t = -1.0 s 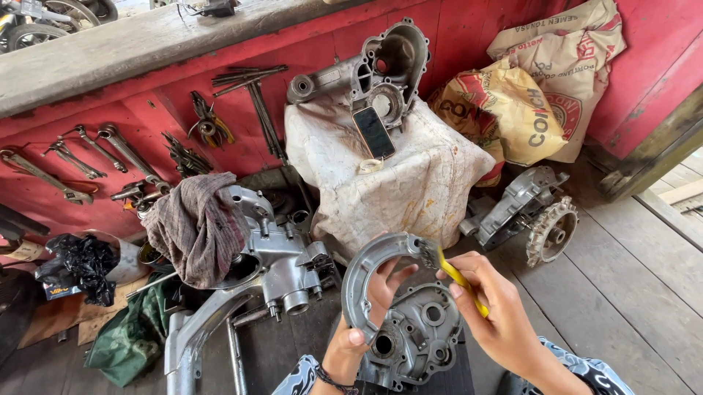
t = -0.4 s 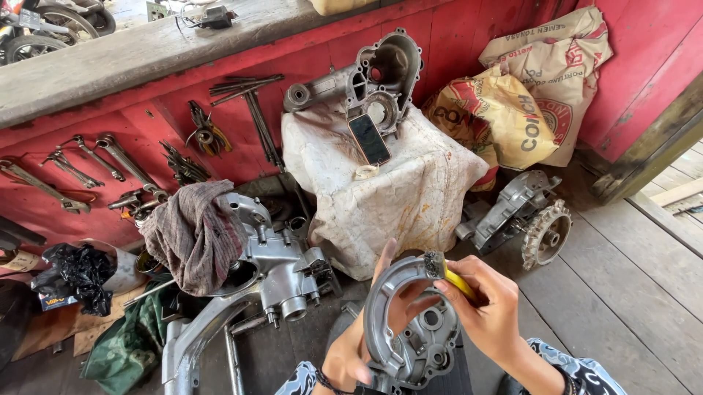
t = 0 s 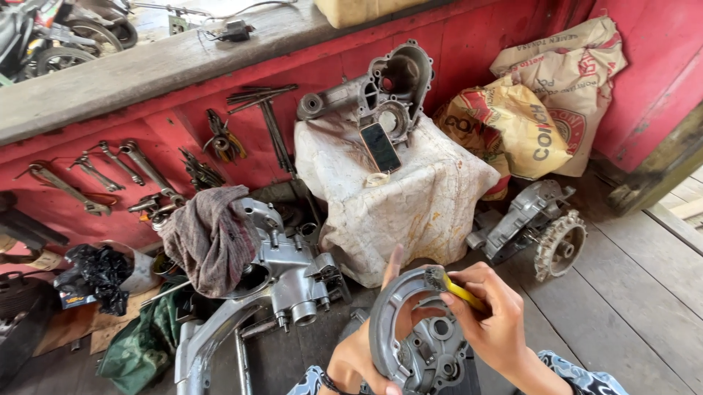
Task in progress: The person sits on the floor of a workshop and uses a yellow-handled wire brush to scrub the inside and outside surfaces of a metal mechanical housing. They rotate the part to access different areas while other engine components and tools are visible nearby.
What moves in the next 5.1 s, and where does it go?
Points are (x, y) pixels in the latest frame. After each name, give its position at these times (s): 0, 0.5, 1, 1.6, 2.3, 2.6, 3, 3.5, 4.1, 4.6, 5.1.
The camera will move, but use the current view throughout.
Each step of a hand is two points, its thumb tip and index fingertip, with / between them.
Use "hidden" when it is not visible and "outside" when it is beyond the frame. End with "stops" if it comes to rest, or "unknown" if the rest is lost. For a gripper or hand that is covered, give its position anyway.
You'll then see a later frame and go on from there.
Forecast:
curved metal brake shoe: (390, 301) (400, 284) (400, 284) (379, 275) (387, 283) (400, 286) (398, 286) (389, 282) (393, 277) (398, 285) (398, 285)
yellow-handled wire brush: (460, 293) (485, 278) (487, 279) (434, 293) (478, 282) (480, 279) (477, 275) (487, 271) (488, 271) (479, 277) (478, 278)
left hand: (366, 360)/(407, 246) (386, 346)/(425, 247) (389, 344)/(418, 247) (372, 336)/(399, 239) (381, 339)/(416, 250) (396, 336)/(422, 254) (393, 325)/(426, 256) (376, 312)/(416, 250) (395, 338)/(407, 252) (403, 338)/(427, 262) (403, 334)/(426, 261)
right hand: (447, 293)/(453, 279) (448, 277)/(485, 296) (448, 280)/(492, 299) (448, 311)/(441, 291) (466, 297)/(465, 294) (463, 295)/(461, 294) (461, 287)/(455, 277) (475, 274)/(467, 270) (469, 271)/(466, 267) (465, 278)/(461, 278) (467, 281)/(461, 272)

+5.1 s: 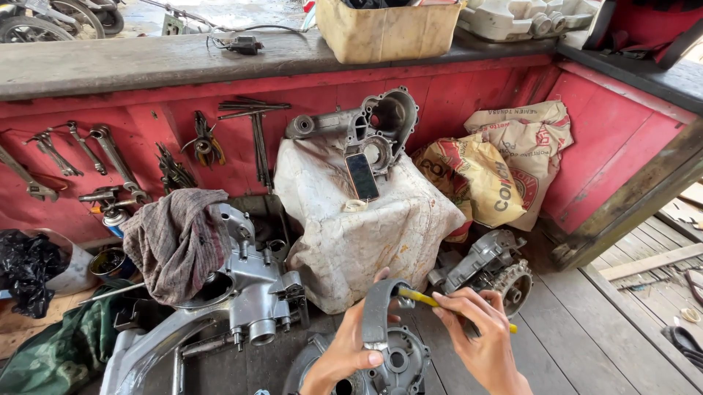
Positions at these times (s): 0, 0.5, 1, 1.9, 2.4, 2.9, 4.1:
yellow-handled wire brush: (448, 307) (447, 311) (447, 312) (456, 321) (459, 336) (468, 323) (463, 323)
left hand: (380, 351)/(402, 286) (376, 343)/(398, 284) (378, 345)/(399, 286) (382, 338)/(393, 290) (369, 326)/(394, 285) (366, 340)/(393, 272) (393, 367)/(397, 279)
right hand: (437, 309)/(433, 300) (435, 309)/(433, 301) (431, 311)/(434, 309) (436, 319)/(438, 320) (440, 331)/(439, 326) (455, 319)/(452, 312) (444, 320)/(446, 310)

